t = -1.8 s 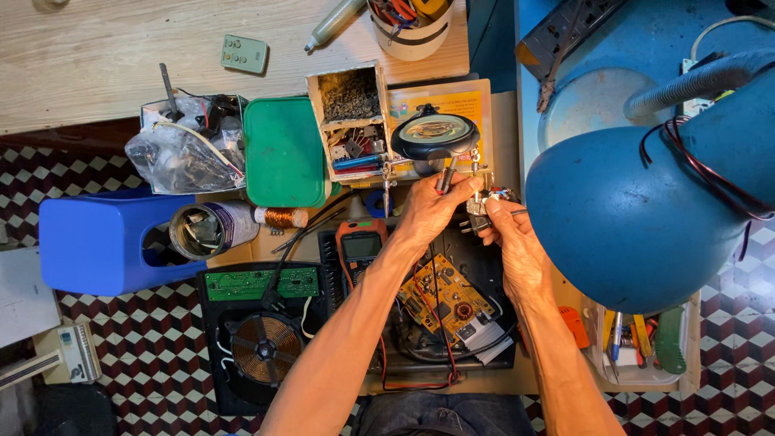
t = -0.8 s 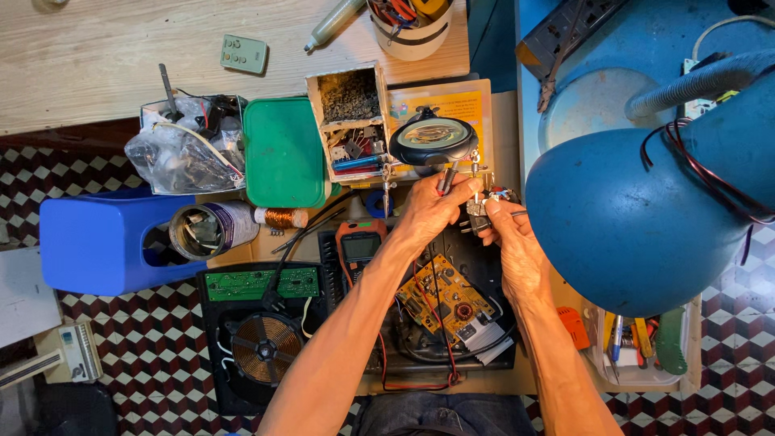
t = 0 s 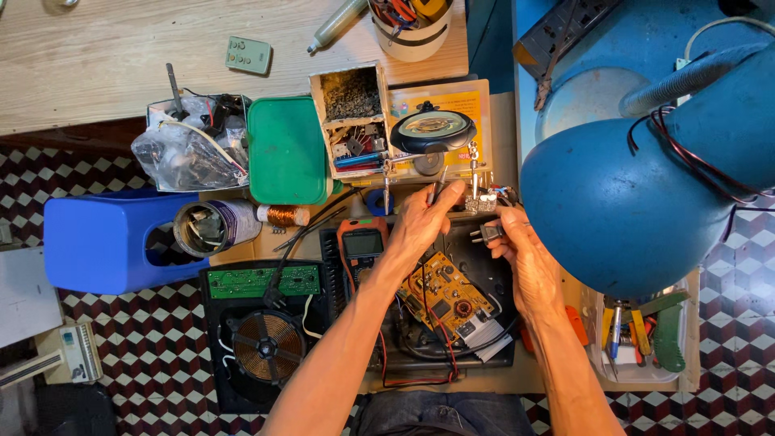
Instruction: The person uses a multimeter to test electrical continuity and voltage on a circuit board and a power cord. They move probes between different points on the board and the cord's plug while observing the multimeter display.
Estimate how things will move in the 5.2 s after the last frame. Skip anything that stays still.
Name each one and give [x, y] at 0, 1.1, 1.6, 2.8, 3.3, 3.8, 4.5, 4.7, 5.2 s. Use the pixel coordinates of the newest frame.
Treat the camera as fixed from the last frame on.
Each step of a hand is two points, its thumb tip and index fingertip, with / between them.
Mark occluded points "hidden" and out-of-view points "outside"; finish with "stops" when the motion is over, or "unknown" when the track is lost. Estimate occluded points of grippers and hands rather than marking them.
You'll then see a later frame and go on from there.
red multimeter probe: hidden [425, 269] [411, 267] [463, 247] [458, 244] [459, 247] [452, 263] [444, 276] [436, 311]
black multimeter probe: [435, 193] [433, 245] [412, 234] [474, 208] [469, 206] [469, 210] [462, 222] [455, 240] [444, 278]
black power plug with cord: [490, 231] outside outside outside outside outside outside outside hidden
left hand: [458, 184]/[450, 196] [440, 264]/[439, 239] [430, 261]/[425, 238] [482, 229]/[491, 215] [478, 227]/[486, 217] [480, 229]/[490, 222] [468, 248]/[477, 236] [463, 268]/[475, 267] [448, 318]/[467, 299]
right hand: [508, 219]/[498, 213] outside outside outside outside outside outside outside outside/[760, 206]

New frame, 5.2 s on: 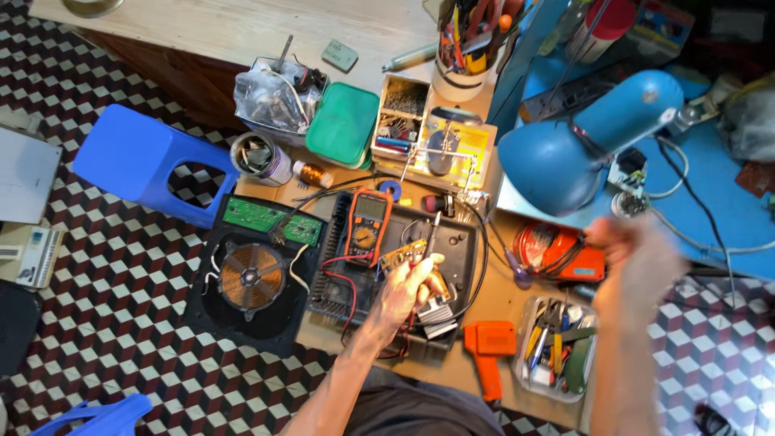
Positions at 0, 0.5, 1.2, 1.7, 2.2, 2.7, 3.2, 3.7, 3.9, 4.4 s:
red multimeter probe: [417, 263] [402, 247] [382, 225] [406, 220] [419, 218] [416, 269] [421, 267] [529, 292] [501, 278] [479, 253]
black multimeter probe: [431, 240] [448, 307] [462, 292] [473, 239] [472, 237] [425, 237] [415, 239] [393, 223] [403, 228] [411, 222]
left hand: [426, 265]/[440, 264] [428, 301]/[438, 292] [380, 244]/[383, 212] [413, 239]/[415, 220] [427, 223]/[430, 211] [418, 257]/[429, 253] [418, 247]/[430, 254] [381, 229]/[397, 222] [399, 251]/[413, 227] [417, 225]/[423, 216]
right hand: [635, 217]/[617, 223] [471, 304]/[466, 293] [460, 292]/[478, 285] [478, 256]/[481, 243] [476, 250]/[479, 243] [430, 256]/[431, 227] [428, 271]/[430, 246] [525, 296]/[531, 290] [499, 285]/[506, 275] [480, 263]/[485, 254]

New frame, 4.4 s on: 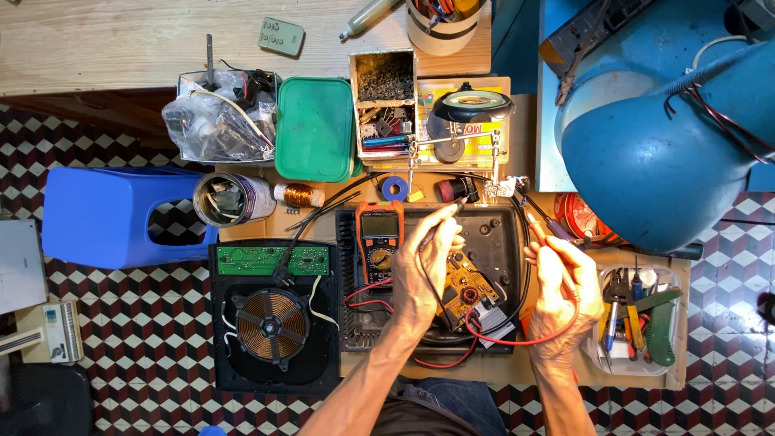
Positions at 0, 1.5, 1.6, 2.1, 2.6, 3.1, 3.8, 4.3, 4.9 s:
red multimeter probe: [544, 240] [527, 232] [527, 233] [524, 229] [522, 227] [520, 226] [520, 223] [528, 223] [527, 225]
black multimeter probe: [440, 223] [462, 213] [462, 214] [465, 212] [467, 212] stops
left hand: [450, 226]/[452, 208] [465, 221]/[466, 208] [466, 220]/[466, 207] [467, 220]/[466, 206] stops
right hand: [549, 256]/[553, 240] [529, 243]/[534, 228] [528, 242]/[533, 228] [524, 240]/[530, 225] [522, 238]/[527, 222] [521, 237]/[525, 220] [524, 236]/[529, 220] [536, 236]/[540, 222] [534, 238]/[541, 226]

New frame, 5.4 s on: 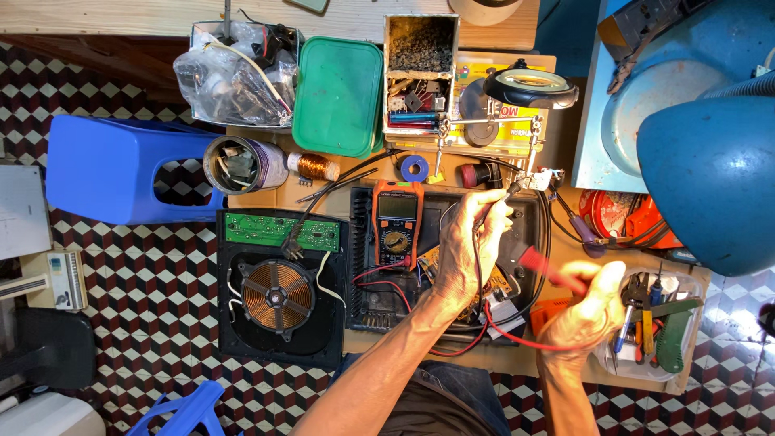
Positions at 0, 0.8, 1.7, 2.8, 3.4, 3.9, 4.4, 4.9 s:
orange digital multimeter: [397, 224] [399, 213] [558, 223] [610, 248] [600, 247] [614, 250] [501, 260] [513, 255]
red multimeter probe: [551, 271] [433, 232] hidden hidden hidden hidden [525, 280] [520, 271]
black multimeter probe: [501, 199] [324, 236] [437, 248] [456, 253] [458, 260] [456, 269] [421, 245] [419, 251]
left hand: [502, 208]/[501, 194] [314, 256]/[316, 241] [432, 267]/[433, 248] [450, 274]/[448, 256] [452, 277]/[451, 260] [449, 284]/[449, 267] [411, 264]/[414, 244] [414, 264]/[419, 247]
right hand: [614, 266]/[567, 270] [399, 220]/[403, 215] [554, 227]/[547, 232] [610, 256]/[603, 254] [598, 256]/[586, 264] [629, 254]/[615, 270] [541, 259]/[539, 252] [535, 267]/[547, 259]

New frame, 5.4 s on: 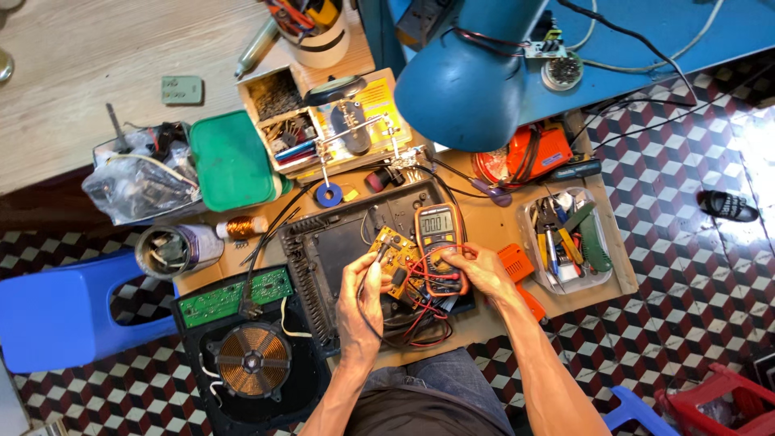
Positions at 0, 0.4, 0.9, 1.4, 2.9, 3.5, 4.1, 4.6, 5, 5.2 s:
orange digital multimeter: [440, 249] [540, 248] [567, 235] stops
red multimeter probe: [492, 270] [525, 274] [572, 280] [476, 230] [428, 191] [428, 191] [424, 191] stops
black multimeter probe: [377, 258] [399, 255] [396, 247] [364, 211] [380, 184] stops
left hand: [374, 269]/[376, 258] [393, 268]/[395, 255] [393, 256]/[394, 244] [360, 224]/[362, 207] [380, 196]/[378, 183] stops
right hand: [447, 256]/[448, 254] [543, 262]/[540, 264] [598, 280]/[586, 270] [511, 232]/[480, 221] [434, 201]/[431, 188] [431, 206]/[432, 190] [428, 205]/[428, 188] [424, 204]/[424, 187] stops

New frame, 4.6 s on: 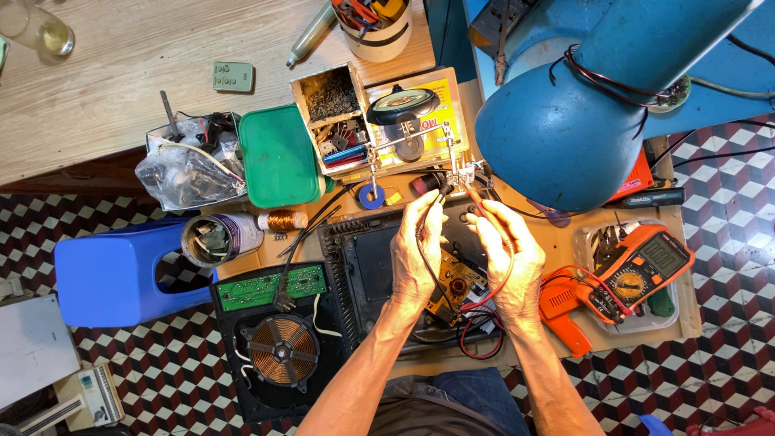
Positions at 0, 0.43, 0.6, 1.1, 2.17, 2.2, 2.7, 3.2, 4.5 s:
right hand: [485, 225]/[486, 204] [483, 224]/[485, 203] [484, 222]/[485, 200] [483, 220]/[485, 200] [487, 215]/[486, 196] [488, 214]/[486, 196] [489, 210]/[488, 190] stops

